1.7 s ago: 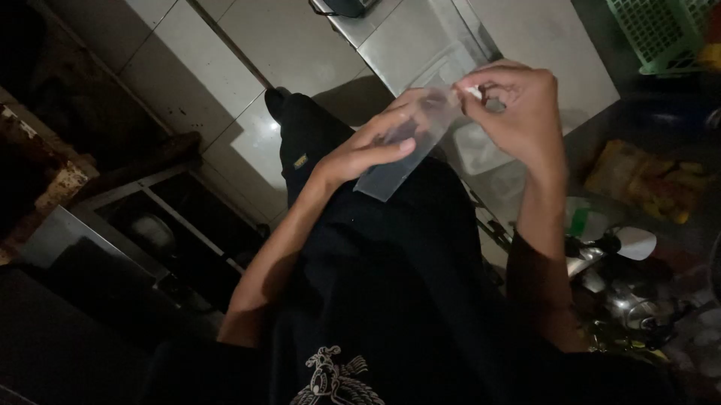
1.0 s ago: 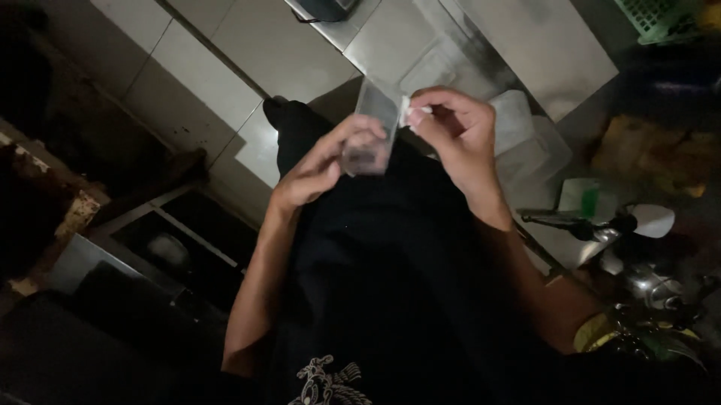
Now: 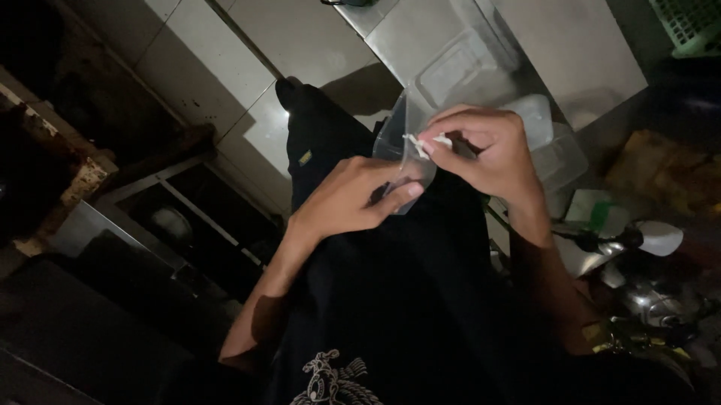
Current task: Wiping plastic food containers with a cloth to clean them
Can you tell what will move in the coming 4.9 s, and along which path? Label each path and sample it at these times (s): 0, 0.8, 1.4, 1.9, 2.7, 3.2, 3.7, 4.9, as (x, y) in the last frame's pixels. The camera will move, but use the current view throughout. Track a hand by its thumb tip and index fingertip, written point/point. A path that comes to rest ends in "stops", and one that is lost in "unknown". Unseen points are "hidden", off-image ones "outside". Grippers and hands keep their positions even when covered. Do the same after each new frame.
clear plastic food container: (403, 152) (406, 157) (415, 149) (448, 176) (449, 176) (442, 189) (447, 202) (440, 230)
crumpled white tissue wad: (424, 143) (436, 91) (430, 94) (467, 87) (473, 134) (472, 132) (466, 144) (493, 128)
left hand: (421, 193)/(414, 193) (412, 193)/(403, 208) (418, 197)/(421, 201) (392, 237)/(436, 211) (451, 218)/(463, 211) (479, 247)/(473, 241) (441, 301)/(442, 188) (421, 152)/(450, 136)
right hand: (424, 141)/(423, 140) (439, 91)/(435, 83) (434, 90)/(434, 83) (477, 94)/(475, 90) (477, 135)/(478, 125) (478, 139)/(479, 131) (467, 153)/(469, 143) (504, 130)/(501, 131)

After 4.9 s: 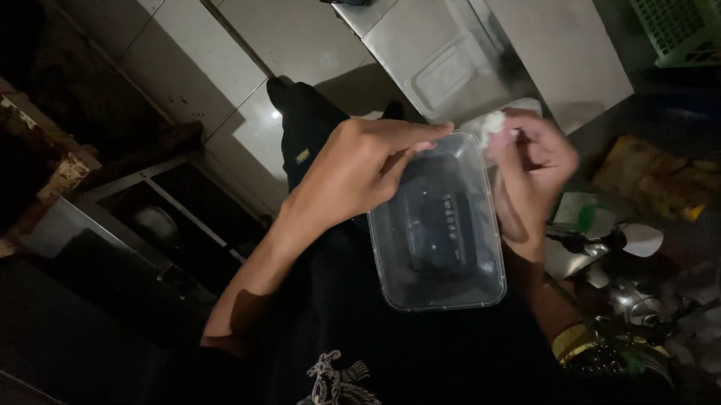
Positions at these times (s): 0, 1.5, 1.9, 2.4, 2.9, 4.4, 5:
clear plastic food container: (437, 223) (450, 217) (458, 217) (468, 208) (461, 226) (641, 127) (694, 121)
crumpled white tissue wad: (491, 127) (498, 163) (490, 202) (493, 183) (476, 157) (442, 238) (478, 236)
left hand: (422, 144)/(451, 128) (450, 153)/(479, 136) (423, 150)/(470, 136) (425, 145)/(474, 131) (436, 154)/(486, 155) (466, 85)/(484, 76) (435, 136)/(460, 82)
right hand: (501, 129)/(499, 130) (508, 163)/(508, 163) (493, 203)/(500, 203) (497, 186)/(495, 180) (486, 152)/(484, 151) (446, 237)/(443, 237) (485, 236)/(479, 230)

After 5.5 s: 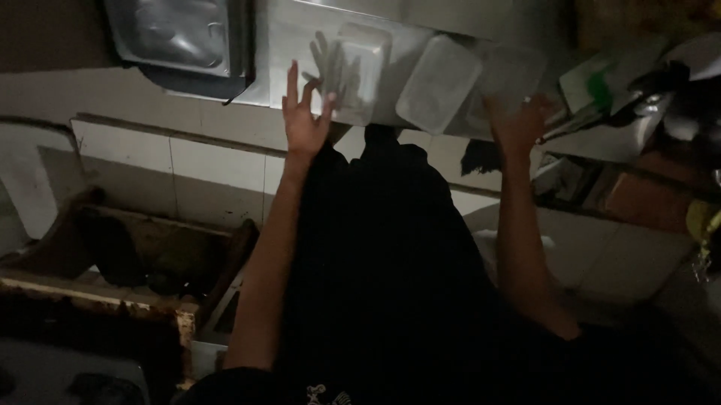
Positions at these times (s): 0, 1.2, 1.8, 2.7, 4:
clear plastic food container: (507, 84) (527, 60) (542, 60) (315, 107) (345, 110)
crumpled white tissue wad: hidden hidden hidden (364, 85) (396, 106)
left hand: (331, 95)/(322, 83) (286, 153)/(289, 152) (306, 132)/(311, 132) (326, 122)/(298, 70) (318, 122)/(331, 92)
right hand: (480, 95)/(540, 93) (495, 79)/(558, 63) (512, 74)/(574, 57) (327, 125)/(354, 95) (348, 142)/(390, 109)

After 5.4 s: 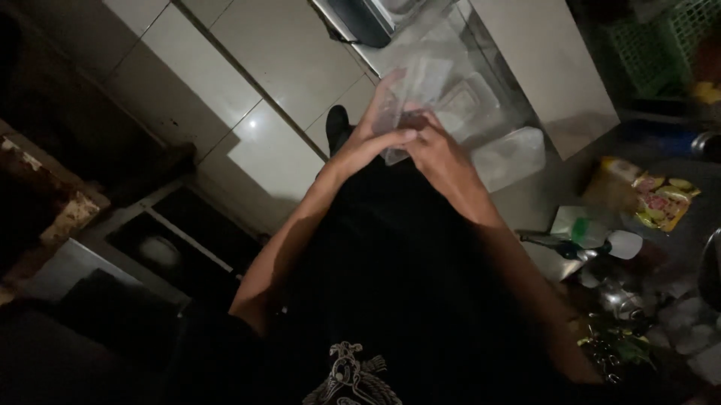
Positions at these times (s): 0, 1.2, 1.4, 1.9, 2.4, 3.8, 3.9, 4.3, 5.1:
clear plastic food container: (415, 101) hidden hidden hidden hidden (537, 163) (555, 150) (601, 123) (627, 113)
crumpled white tissue wad: hidden (427, 151) (436, 145) (456, 146) (465, 143) (541, 209) (557, 215) (604, 211) hidden
left hand: (414, 131)/(404, 72) (144, 60)/(137, 37) (33, 39)/outside (83, 48)/(55, 19) (90, 102)/(69, 76) (530, 141)/(523, 138) (555, 131)/(541, 128) (603, 101)/(587, 104) (631, 93)/(612, 98)
right hand: (396, 148)/(384, 135) (427, 156)/(428, 141) (438, 147)/(437, 139) (460, 143)/(461, 143) (467, 151)/(467, 149) (547, 209)/(541, 209) (565, 212)/(558, 215) (600, 211)/(623, 213) (617, 203)/(623, 203)

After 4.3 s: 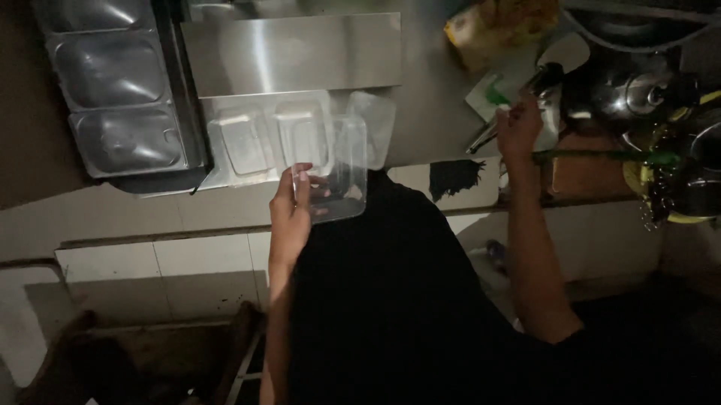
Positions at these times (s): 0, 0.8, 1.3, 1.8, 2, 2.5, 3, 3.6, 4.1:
clear plastic food container: (332, 169) (342, 137) (337, 143) (335, 145) (334, 147) (334, 154) (314, 174) (312, 187) (283, 197)
white tissue sheet: hidden hidden (547, 66) (523, 73) (515, 83) (417, 165) (406, 189) (313, 163) (313, 215)
left hand: (300, 174)/(311, 166) (312, 142)/(322, 138) (311, 148)/(319, 143) (306, 150)/(317, 146) (308, 152)/(319, 148) (307, 162)/(319, 157) (283, 188)/(299, 179) (285, 200)/(284, 170) (252, 215)/(245, 182)
right hand: (501, 111)/(520, 93) (514, 82)/(518, 75) (554, 69)/(547, 62) (551, 74)/(560, 72) (536, 73)/(534, 63) (430, 161)/(429, 156) (403, 191)/(405, 185) (325, 174)/(314, 167) (318, 215)/(306, 215)

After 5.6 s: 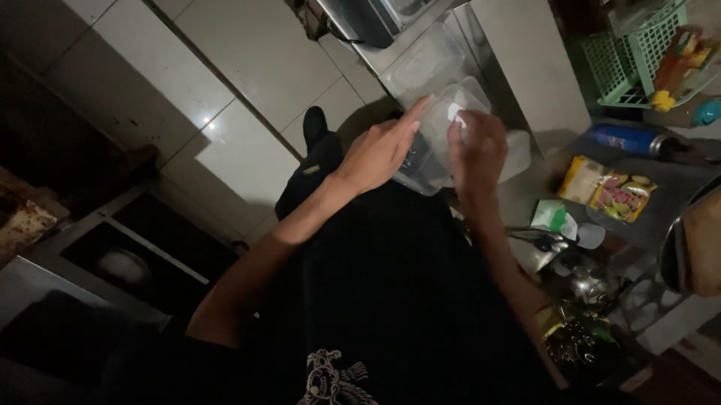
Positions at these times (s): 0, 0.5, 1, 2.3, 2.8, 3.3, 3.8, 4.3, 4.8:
clear plastic food container: (439, 137) (429, 142) (432, 132) (421, 121) (430, 123) (416, 127) (439, 133) (445, 134) (437, 127)
white tissue sheet: (455, 114) (438, 115) (408, 172) (393, 152) (396, 165) (512, 128) (483, 153) (426, 164) hidden
left hand: (413, 130)/(428, 95) (402, 130)/(419, 96) (401, 126)/(415, 101) (382, 113)/(389, 81) (391, 118)/(404, 93) (375, 109)/(386, 90) (405, 115)/(412, 90) (421, 132)/(433, 105) (404, 121)/(419, 102)
right hand: (461, 117)/(460, 115) (439, 116)/(440, 107) (401, 179)/(398, 171) (396, 165)/(388, 155) (397, 166)/(389, 158) (517, 136)/(518, 131) (496, 157)/(493, 155) (433, 174)/(422, 165) (397, 169)/(389, 166)

